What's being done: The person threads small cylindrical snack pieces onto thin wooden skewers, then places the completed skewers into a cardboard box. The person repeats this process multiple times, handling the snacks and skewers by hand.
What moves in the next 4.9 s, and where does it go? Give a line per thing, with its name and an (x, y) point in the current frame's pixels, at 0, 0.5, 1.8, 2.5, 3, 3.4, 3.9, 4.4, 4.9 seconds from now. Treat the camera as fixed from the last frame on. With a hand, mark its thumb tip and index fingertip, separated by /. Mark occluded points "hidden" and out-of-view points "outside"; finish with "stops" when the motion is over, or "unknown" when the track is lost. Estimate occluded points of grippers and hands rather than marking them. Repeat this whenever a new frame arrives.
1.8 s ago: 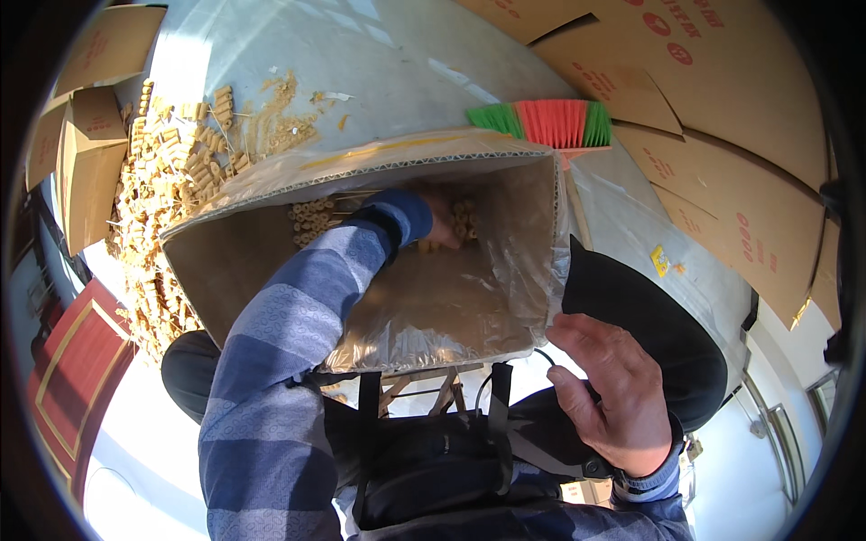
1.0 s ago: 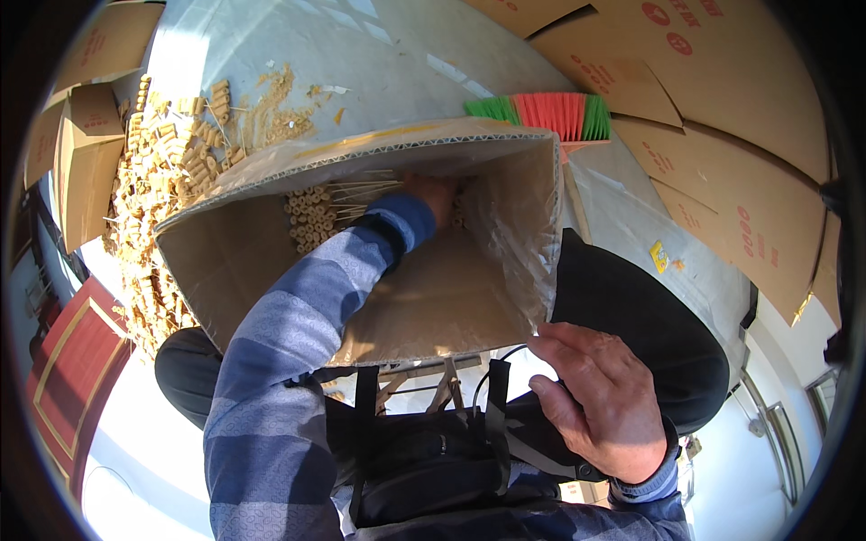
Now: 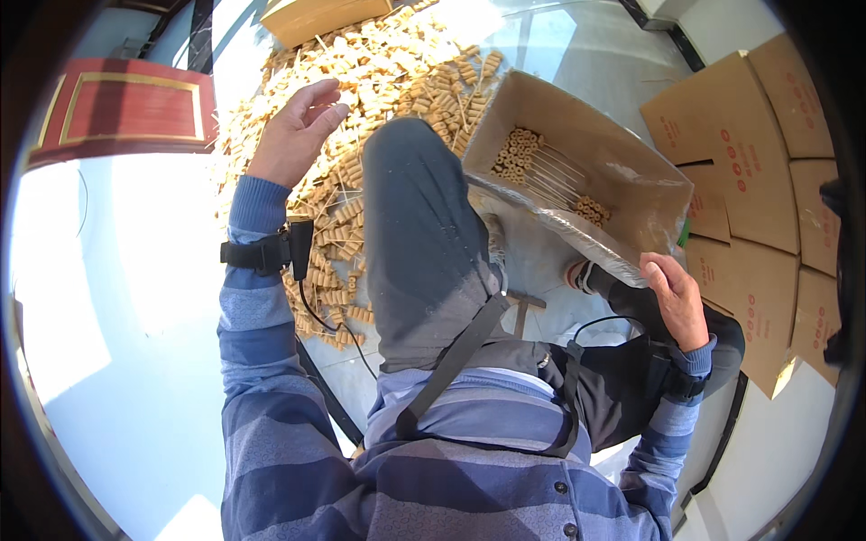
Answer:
bunch of snack skewers: hidden hidden (310, 267) (255, 283) (262, 211) (334, 151) (318, 203) (345, 197) (319, 209)
single snack skewer: hidden hidden hidden hidden hidden hidden hidden (305, 321) (270, 332)
left hand: (340, 110)/(332, 89) (331, 308)/(332, 308) (296, 265)/(307, 266) (262, 279)/(276, 275) (332, 309)/(358, 312) (307, 265)/(337, 253) (315, 263)/(335, 260) (313, 326)/(304, 326) (272, 343)/(272, 340)
right hand: (651, 266)/(648, 258) (564, 250)/(562, 242) (478, 254)/(478, 242) (352, 276)/(353, 267) (274, 252)/(282, 273) (336, 212)/(341, 226) (340, 245)/(341, 260) (366, 236)/(365, 251) (336, 252)/(345, 264)

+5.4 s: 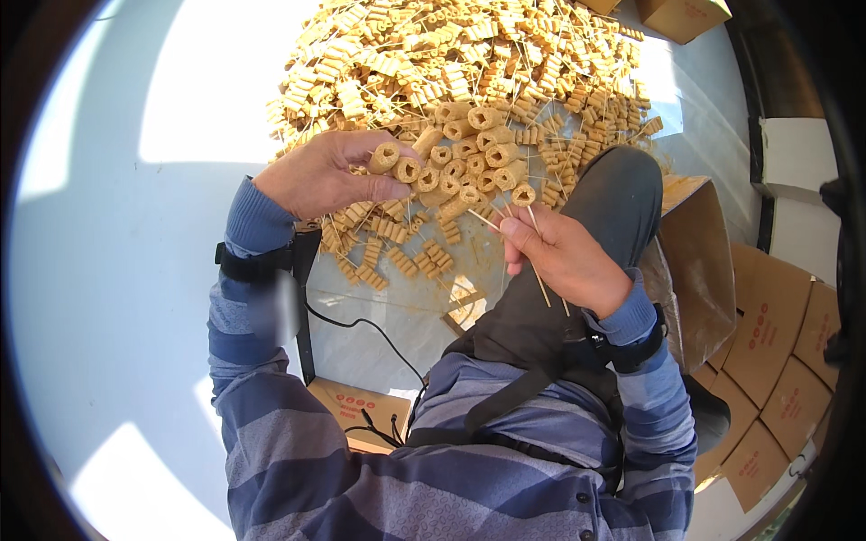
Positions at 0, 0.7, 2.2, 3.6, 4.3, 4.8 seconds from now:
bunch of snack skewers: (483, 162) (600, 190) (674, 269) (684, 316) (677, 300) (675, 306)
single snack skewer: hidden hidden (588, 356) (652, 320) (634, 290) (647, 300)
left hand: (398, 197)/(412, 167) (377, 196)/(384, 187) (590, 316)/(598, 285) (676, 284)/(686, 262) (647, 248)/(668, 231) (662, 264)/(687, 250)
right hand: (503, 221)/(500, 241) (604, 248)/(585, 265) (659, 327)/(636, 332) (668, 358)/(638, 358) (665, 359)/(638, 346) (661, 363)/(629, 362)

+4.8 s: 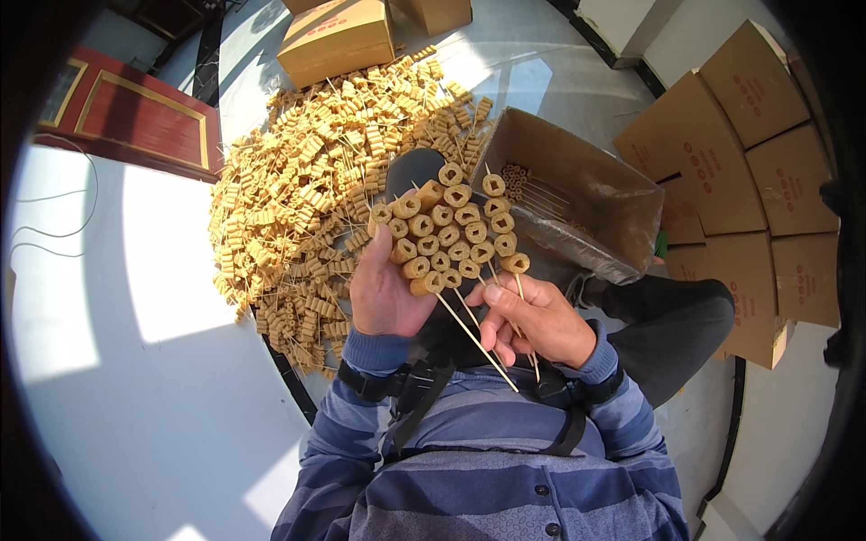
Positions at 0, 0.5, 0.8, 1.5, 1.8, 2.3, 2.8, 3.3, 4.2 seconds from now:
bunch of snack skewers: (449, 237) (438, 254) (424, 254) (451, 247) (451, 250) (455, 224) (482, 220) (598, 195) (351, 280)
single snack skewer: (406, 254) (399, 271) (397, 266) hidden hidden hidden hidden hidden hidden
left hand: (380, 225)/(418, 193) (361, 240)/(442, 208) (362, 238)/(437, 212) (382, 230)/(451, 209) (391, 233)/(469, 204) (414, 221)/(460, 187) (475, 238)/(488, 196) (604, 222)/(592, 164) (330, 327)/(356, 248)
right hand: (492, 288)/(471, 308) (485, 302)/(460, 324) (502, 278)/(486, 293) (497, 280)/(490, 278) (488, 287)/(483, 282) (479, 321)/(520, 206) (475, 280)/(512, 199) (584, 293)/(598, 255) (586, 313)/(586, 289)

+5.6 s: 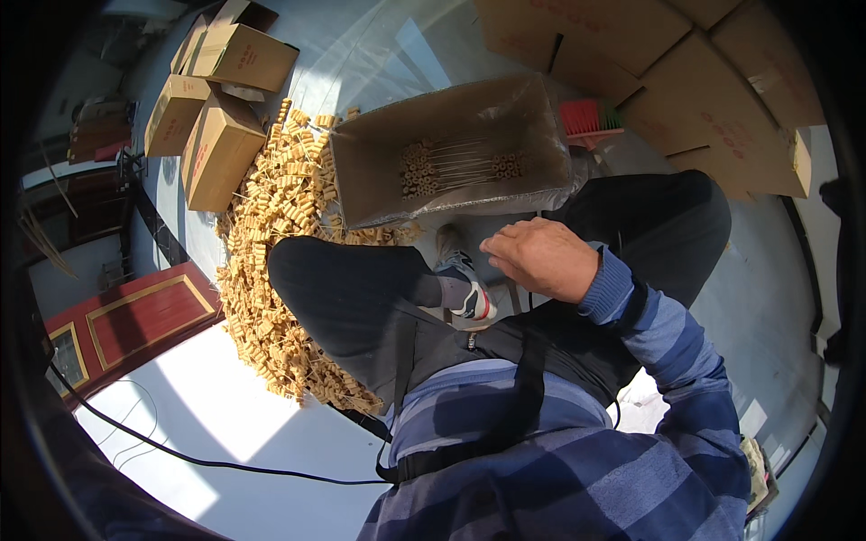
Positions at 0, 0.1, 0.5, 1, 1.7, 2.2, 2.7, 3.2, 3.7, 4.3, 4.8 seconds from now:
open plastic-lined cardboard box: (453, 151) (453, 151) (469, 156) (463, 177) (462, 188) (462, 184) (461, 181) (459, 182) (459, 182) (458, 182) (448, 171)
bunch of snack skewers: (107, 164) (101, 137) (479, 158) (499, 163) (504, 167) (504, 172) (505, 175) (501, 169) (503, 169) (500, 169) (492, 149)
right hand: (500, 264)/(494, 246) (509, 239)/(502, 221) (580, 135)/(577, 124) (538, 212)/(533, 191) (535, 228)/(533, 210) (534, 221)/(534, 207) (528, 209)/(530, 201) (526, 209)/(527, 206) (522, 207)/(525, 206) (519, 207)/(522, 204) (516, 199)/(516, 198)

